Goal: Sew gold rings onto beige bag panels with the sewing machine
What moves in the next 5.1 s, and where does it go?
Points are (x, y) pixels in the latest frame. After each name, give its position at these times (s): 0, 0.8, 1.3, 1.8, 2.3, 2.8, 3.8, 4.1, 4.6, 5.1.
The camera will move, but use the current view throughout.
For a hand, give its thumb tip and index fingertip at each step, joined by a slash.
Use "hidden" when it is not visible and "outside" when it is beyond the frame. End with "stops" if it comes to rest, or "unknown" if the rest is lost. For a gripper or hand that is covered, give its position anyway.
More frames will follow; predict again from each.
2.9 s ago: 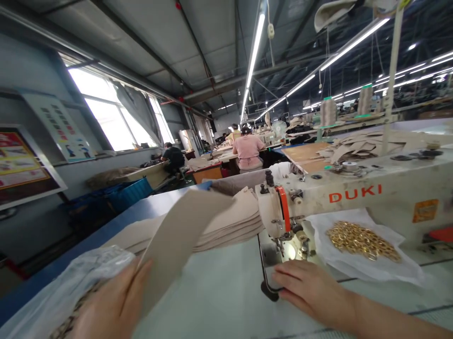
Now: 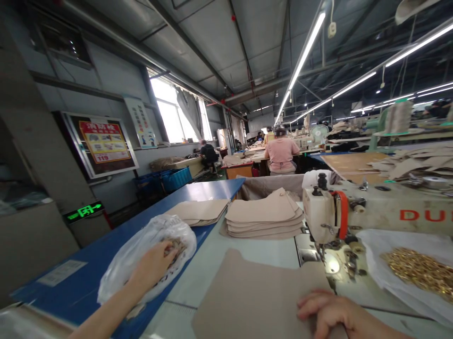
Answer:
small beige fabric tab: hidden hidden hidden hidden (320, 270) (317, 273) (311, 264) (312, 267) (310, 274) (312, 271)
small gold ring: hidden hidden hidden hidden (363, 277) (326, 275) (316, 266) (317, 267) (312, 272) (316, 271)

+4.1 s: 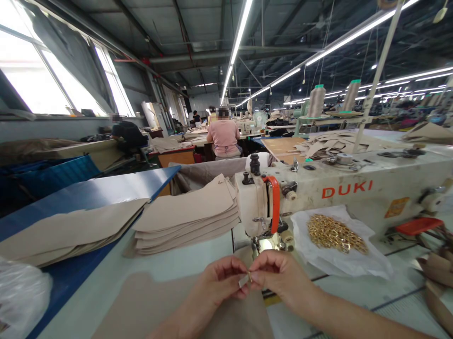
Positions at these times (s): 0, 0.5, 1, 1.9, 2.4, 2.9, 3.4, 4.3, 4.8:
beige bag panel: (178, 307) (178, 307) (178, 307) (178, 307) (178, 307) (178, 307) (183, 331) outside (188, 332)
small beige fabric tab: (244, 280) (244, 286) (245, 282) (246, 281) (249, 279) (252, 280) (247, 266) (254, 262) (254, 264)
small gold ring: (250, 277) (245, 283) (249, 282) (245, 280) (246, 280) (249, 280) (242, 267) hidden hidden
left hand: (253, 278)/(248, 277) (236, 292)/(242, 291) (240, 293)/(237, 292) (241, 282)/(239, 283) (243, 281)/(240, 287) (246, 280)/(246, 282) (242, 291)/(243, 262) (251, 276)/(255, 286) (251, 274)/(255, 286)
right hand: (249, 277)/(251, 275) (249, 311)/(247, 287) (256, 287)/(256, 290) (254, 284)/(253, 280) (254, 279)/(251, 285) (258, 279)/(256, 287) (247, 274)/(254, 278) (255, 270)/(259, 277) (284, 311)/(272, 310)

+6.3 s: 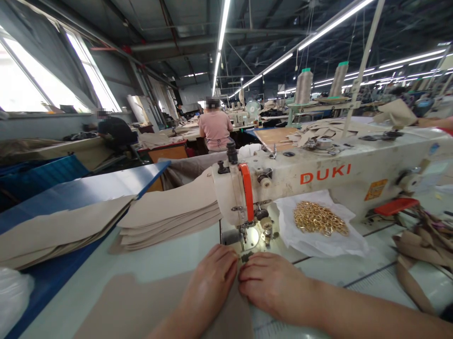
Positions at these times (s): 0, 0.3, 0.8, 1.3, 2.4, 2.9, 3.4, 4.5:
beige bag panel: (166, 306) (166, 308) (166, 309) (186, 284) (186, 280) (183, 289) stops
small beige fabric tab: (237, 252) (238, 255) (237, 254) (245, 241) (244, 236) (244, 243) (243, 240) (242, 238)
left hand: (239, 260)/(241, 268) (238, 262)/(241, 269) (235, 265)/(243, 266) (244, 245)/(249, 250) (242, 241)/(248, 241) (240, 253)/(247, 241) (237, 253)/(245, 241) (238, 246)/(244, 238)
right hand: (242, 298)/(244, 297) (243, 292)/(244, 290) (243, 283)/(243, 280) (251, 262)/(250, 259) (252, 255)/(249, 253) (252, 269)/(250, 266) (251, 265)/(252, 265) (250, 260)/(247, 260)

